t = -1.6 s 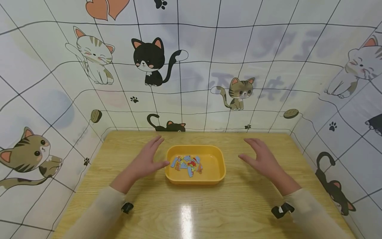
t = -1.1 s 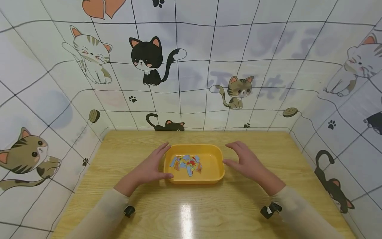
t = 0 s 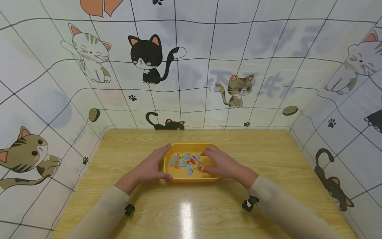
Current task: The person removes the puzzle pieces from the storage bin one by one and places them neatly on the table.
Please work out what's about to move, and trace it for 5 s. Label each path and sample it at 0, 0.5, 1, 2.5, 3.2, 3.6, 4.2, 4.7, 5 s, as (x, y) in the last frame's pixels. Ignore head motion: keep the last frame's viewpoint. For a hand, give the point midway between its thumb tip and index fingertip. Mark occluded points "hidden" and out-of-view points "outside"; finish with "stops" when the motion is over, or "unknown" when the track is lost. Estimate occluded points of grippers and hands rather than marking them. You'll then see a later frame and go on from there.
orange-brown puzzle piece: (199, 167) (199, 167) (199, 166) (199, 162) (211, 153) (226, 146) (230, 151) stops
right hand: (204, 163) (202, 167) (202, 169) (200, 161) (211, 154) (226, 147) (232, 151) (230, 152) (229, 153)

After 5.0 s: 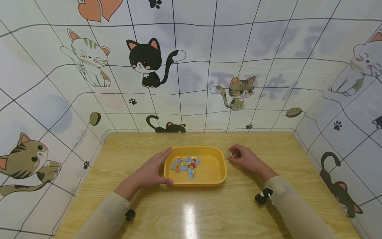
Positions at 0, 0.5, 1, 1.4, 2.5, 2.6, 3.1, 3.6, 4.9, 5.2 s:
right hand: (231, 156) (231, 156) (232, 156) (231, 150) (206, 159) (204, 160) (196, 167) (192, 174) stops

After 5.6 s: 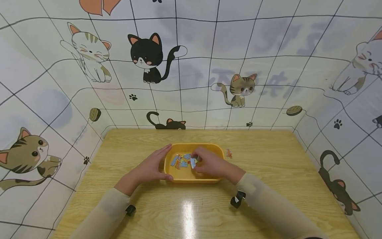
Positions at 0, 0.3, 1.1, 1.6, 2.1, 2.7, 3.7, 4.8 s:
blue and yellow puzzle piece: (193, 163) (196, 161) (209, 157) (222, 152) (232, 151) (237, 152) stops
right hand: (196, 164) (198, 162) (210, 158) (223, 154) (234, 152) (239, 153) (237, 155) (236, 155)

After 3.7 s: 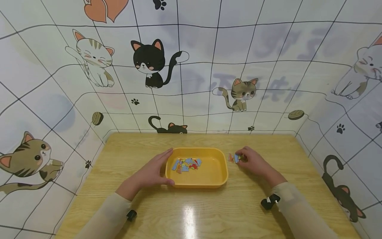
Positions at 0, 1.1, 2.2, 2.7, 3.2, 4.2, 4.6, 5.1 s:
right hand: (239, 159) (238, 159) (225, 154) (213, 158) (205, 162) (201, 163) stops

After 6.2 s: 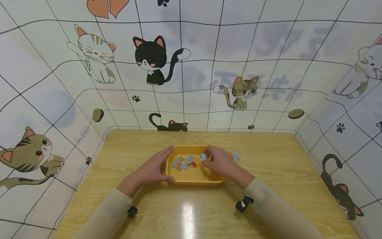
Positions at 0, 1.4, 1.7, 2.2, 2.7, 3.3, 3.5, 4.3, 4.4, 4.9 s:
blue puzzle piece with red and white stripe: (204, 157) (238, 152) (245, 153) stops
right hand: (205, 159) (241, 153) (248, 154) (250, 157) (249, 156) (249, 156) (249, 156) (246, 153) (243, 152) (219, 155)

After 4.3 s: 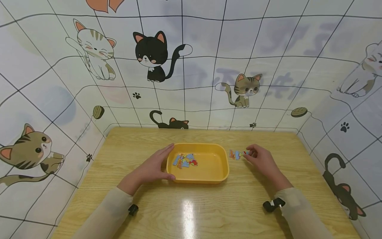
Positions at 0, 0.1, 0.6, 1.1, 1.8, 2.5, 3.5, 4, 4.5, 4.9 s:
red puzzle piece: (195, 162) (195, 162) (195, 162) (195, 162) (195, 161) (195, 162) (197, 161) (202, 158) (210, 157) (220, 153)
right hand: (248, 152) (245, 151) (220, 154) (204, 161) (196, 164) (196, 164) (200, 163) (205, 159) (214, 159) (223, 156)

